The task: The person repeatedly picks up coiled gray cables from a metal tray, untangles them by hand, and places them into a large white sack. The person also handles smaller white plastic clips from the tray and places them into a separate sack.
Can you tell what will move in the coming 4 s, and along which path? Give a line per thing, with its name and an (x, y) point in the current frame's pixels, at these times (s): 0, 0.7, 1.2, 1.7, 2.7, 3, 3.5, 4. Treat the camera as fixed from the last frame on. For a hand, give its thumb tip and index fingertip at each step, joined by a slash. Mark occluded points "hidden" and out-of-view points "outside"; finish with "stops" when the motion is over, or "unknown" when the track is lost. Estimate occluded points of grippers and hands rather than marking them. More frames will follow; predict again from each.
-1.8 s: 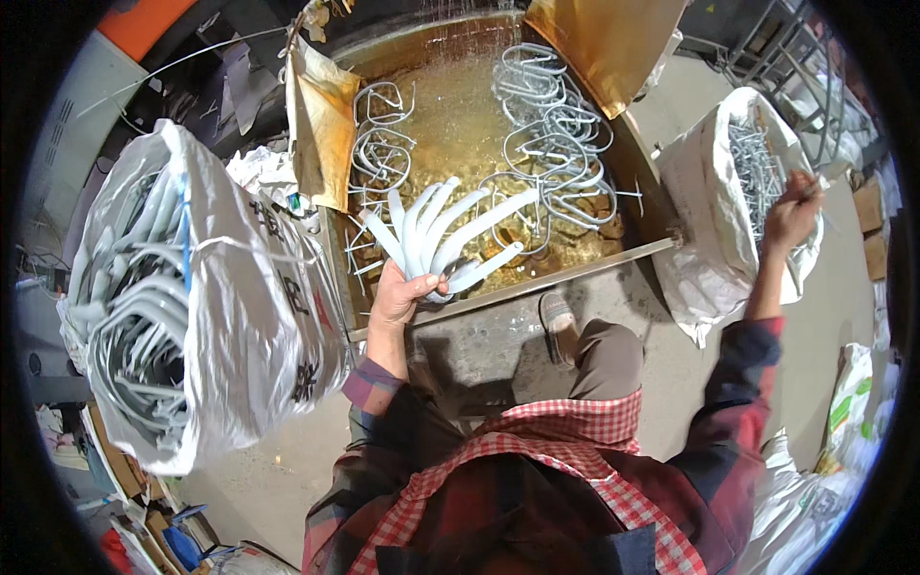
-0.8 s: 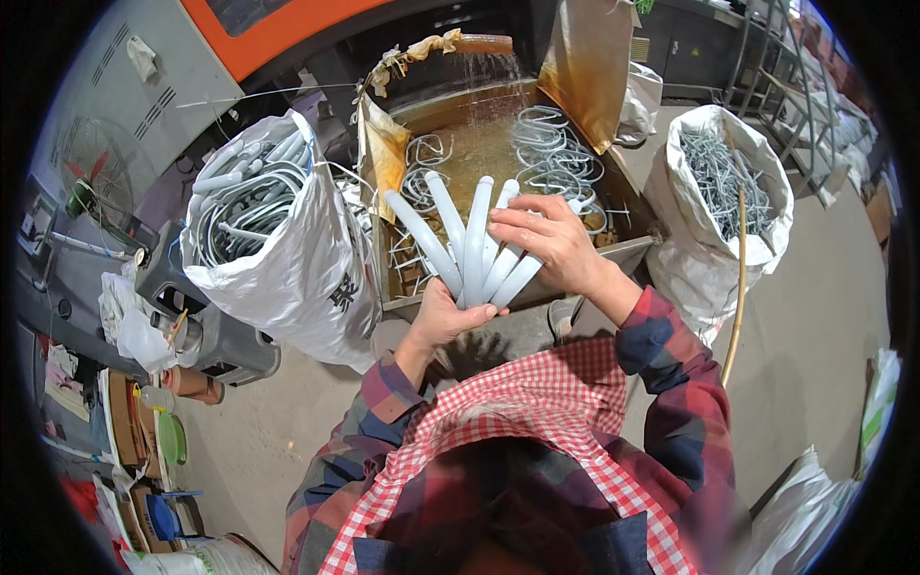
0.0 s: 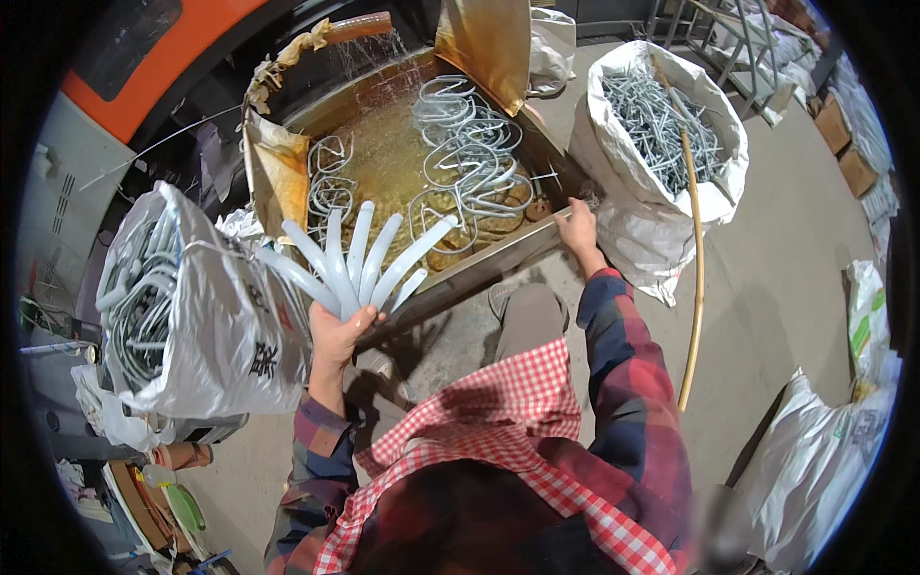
bundle of curved gray plastic handles: (349, 266) (380, 250) (363, 276) (345, 293) (377, 265) (396, 258) (374, 261) (391, 299)
small gray rag: (572, 210) (539, 172) (403, 278) (389, 300) (589, 209) (593, 204) hidden hidden
left hand: (371, 305)/(361, 283) (408, 282)/(397, 261) (407, 326)/(399, 296) (390, 343)/(380, 310) (390, 300)/(379, 279) (406, 293)/(395, 275) (399, 290)/(387, 270) (433, 361)/(428, 327)
right hand: (553, 217)/(567, 197) (545, 177)/(546, 169) (399, 270)/(403, 255) (383, 295)/(390, 284) (581, 210)/(584, 208) (580, 219)/(591, 199) (567, 188)/(578, 166) (431, 288)/(403, 250)

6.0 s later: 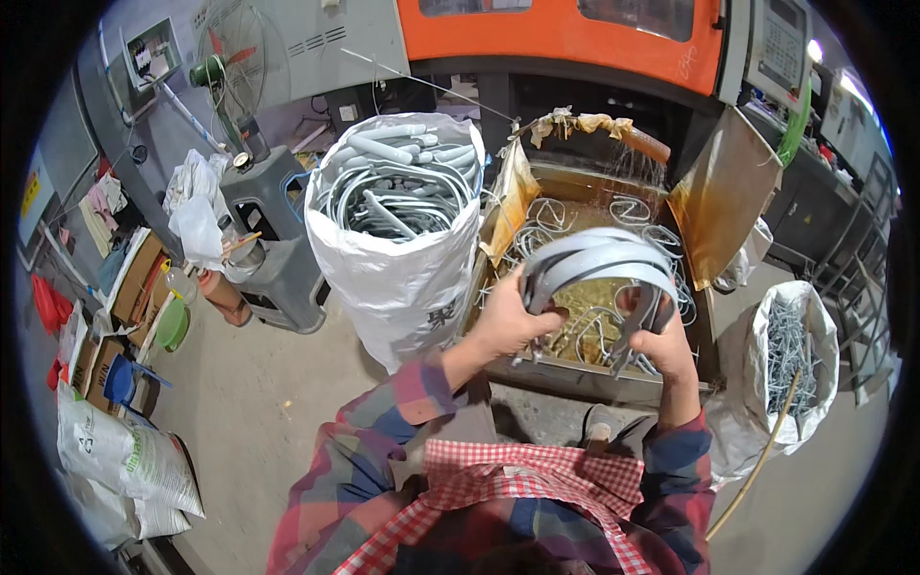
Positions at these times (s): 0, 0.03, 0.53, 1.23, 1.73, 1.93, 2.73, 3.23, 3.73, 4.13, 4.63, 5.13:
bundle of curved gray plastic handles: (598, 266) (595, 257) (427, 68) (440, 153) (436, 149) (428, 151) stops
bundle of curved gray plastic handles: hidden hidden hidden hidden hidden (609, 329) (610, 343) (605, 348) (604, 313) (573, 322) (556, 339) (576, 305)
left hand: (565, 320)/(553, 272) (560, 311)/(547, 260) (386, 89)/(383, 58) (426, 164)/(439, 129) (415, 168)/(440, 124) (434, 172)/(454, 118) (583, 357)/(583, 353) (579, 358)/(579, 354) (567, 307)/(567, 315) (550, 327)/(547, 317) (542, 314)/(542, 313) (551, 325)/(551, 318)
right hand: (630, 337)/(642, 259) (636, 344)/(644, 249) (486, 150)/(508, 145) (481, 147)/(480, 151) (513, 161)/(509, 166) (634, 224)/(629, 225) (610, 348)/(622, 351) (608, 355)/(627, 354) (590, 341)/(604, 328) (558, 359)/(558, 335) (580, 353)/(577, 368) (613, 311)/(629, 293)

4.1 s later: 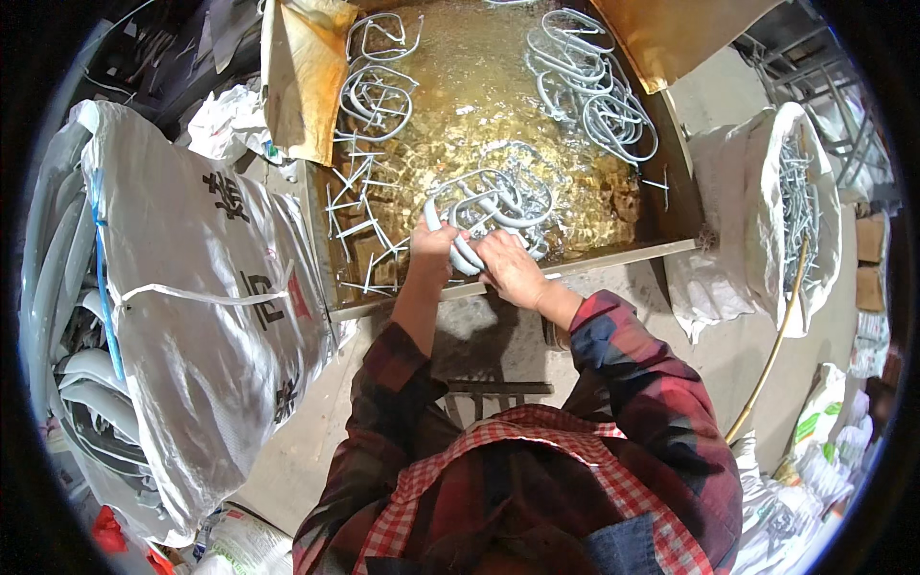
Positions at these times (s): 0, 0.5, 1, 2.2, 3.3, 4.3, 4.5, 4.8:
bundle of curved gray plastic handles: (486, 208) (469, 227) (483, 193) (439, 199) (442, 199) (455, 183) (440, 188) (452, 197)
left hand: (453, 227)/(443, 207) (434, 223)/(432, 211) (454, 233)/(450, 217) (392, 206)/(406, 199) (364, 256)/(388, 200) (485, 217)/(480, 190) (465, 224)/(461, 193) (421, 231)/(426, 202)
right hand: (485, 276)/(471, 244) (509, 217)/(511, 230) (547, 170)/(565, 135) (583, 169)/(587, 158) (544, 165)/(530, 175) (454, 245)/(496, 170) (438, 262)/(472, 179) (511, 201)/(535, 166)

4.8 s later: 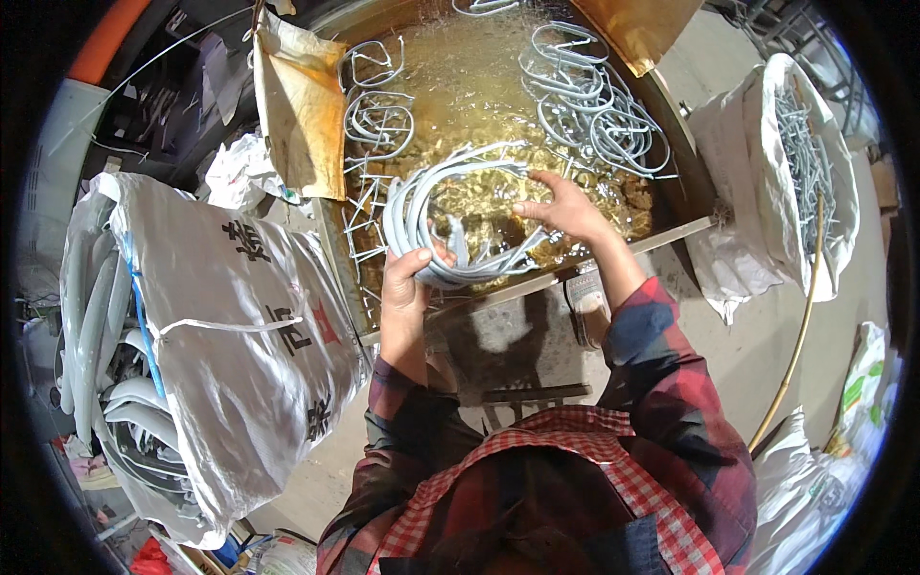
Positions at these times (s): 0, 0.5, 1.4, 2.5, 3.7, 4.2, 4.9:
bundle of curved gray plastic handles: (453, 216) (465, 229) (419, 212) (450, 197) (526, 261) (526, 196) (198, 535)
left hand: (426, 252)/(429, 224) (403, 269)/(428, 223) (455, 254)/(448, 233) (498, 261)/(490, 244) (446, 216)/(484, 217) (512, 271)/(442, 222) outside
right hand: (511, 209)/(532, 171) (530, 177)/(515, 159) (528, 186)/(530, 167) (535, 196)/(550, 163) (505, 232)/(498, 228) (553, 217)/(558, 200) outside

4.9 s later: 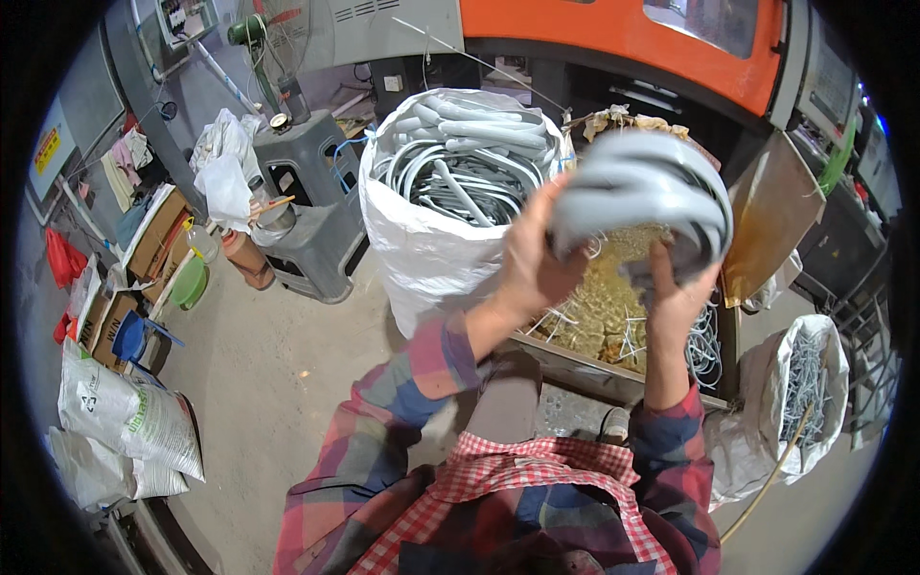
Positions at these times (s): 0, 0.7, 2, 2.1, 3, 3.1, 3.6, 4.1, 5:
bundle of curved gray plastic handles: (640, 201) (434, 134) (438, 174) (441, 173) (461, 191) (461, 191) (461, 191) hidden hidden
pair of curved gray plastic handles: hidden hidden hidden hidden (536, 209) (557, 210) (575, 181) (551, 150) (464, 182)
left hand: (586, 237)/(568, 177) (396, 238)/(391, 231) (352, 120)/(389, 114) (370, 114)/(409, 123) (404, 150)/(450, 119) (419, 152)/(456, 121) (424, 160)/(463, 130) (520, 225)/(531, 172) (455, 228)/(455, 221)
right hand: (659, 245)/(699, 218) (488, 110)/(473, 69) (436, 139)/(436, 126) (440, 135)/(438, 125) (548, 154)/(549, 147) (581, 152)/(571, 148) (573, 121)/(562, 114) (559, 63)/(545, 56) (540, 213)/(553, 193)

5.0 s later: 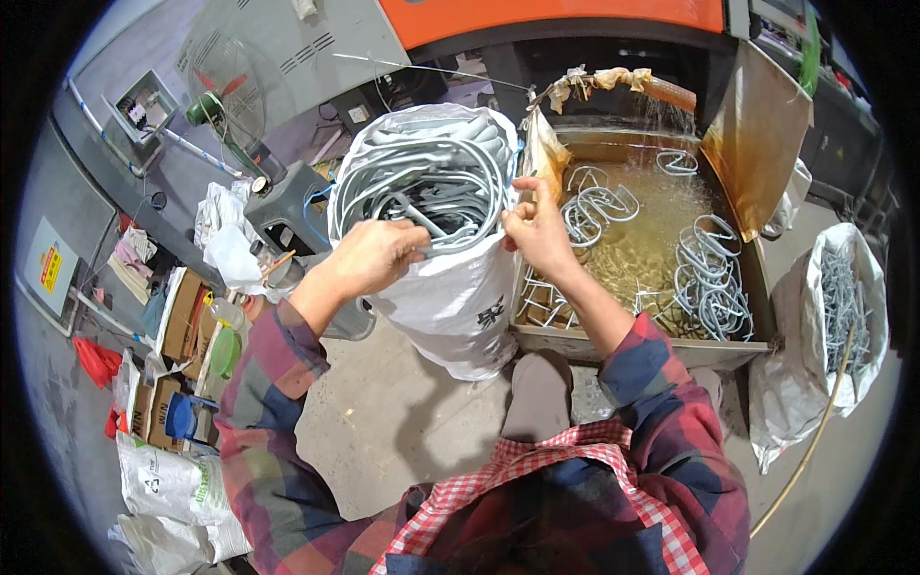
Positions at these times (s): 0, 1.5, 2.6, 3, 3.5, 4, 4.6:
tangle of looped gray plastic handles: (597, 208) (597, 208) (594, 215) (601, 214) (603, 222) (612, 235) (639, 218)
left hand: (419, 251)/(416, 245) (560, 297)/(553, 282) (567, 219)/(554, 204) (576, 230)/(560, 209) (579, 236)/(579, 229) (592, 246)/(584, 234) (631, 255)/(611, 243)
right hand: (503, 209)/(514, 184) (640, 312)/(650, 299) (639, 291)/(639, 285) (644, 291)/(645, 286) (634, 282)/(634, 275) (641, 297)/(642, 290) (632, 257)/(631, 253)

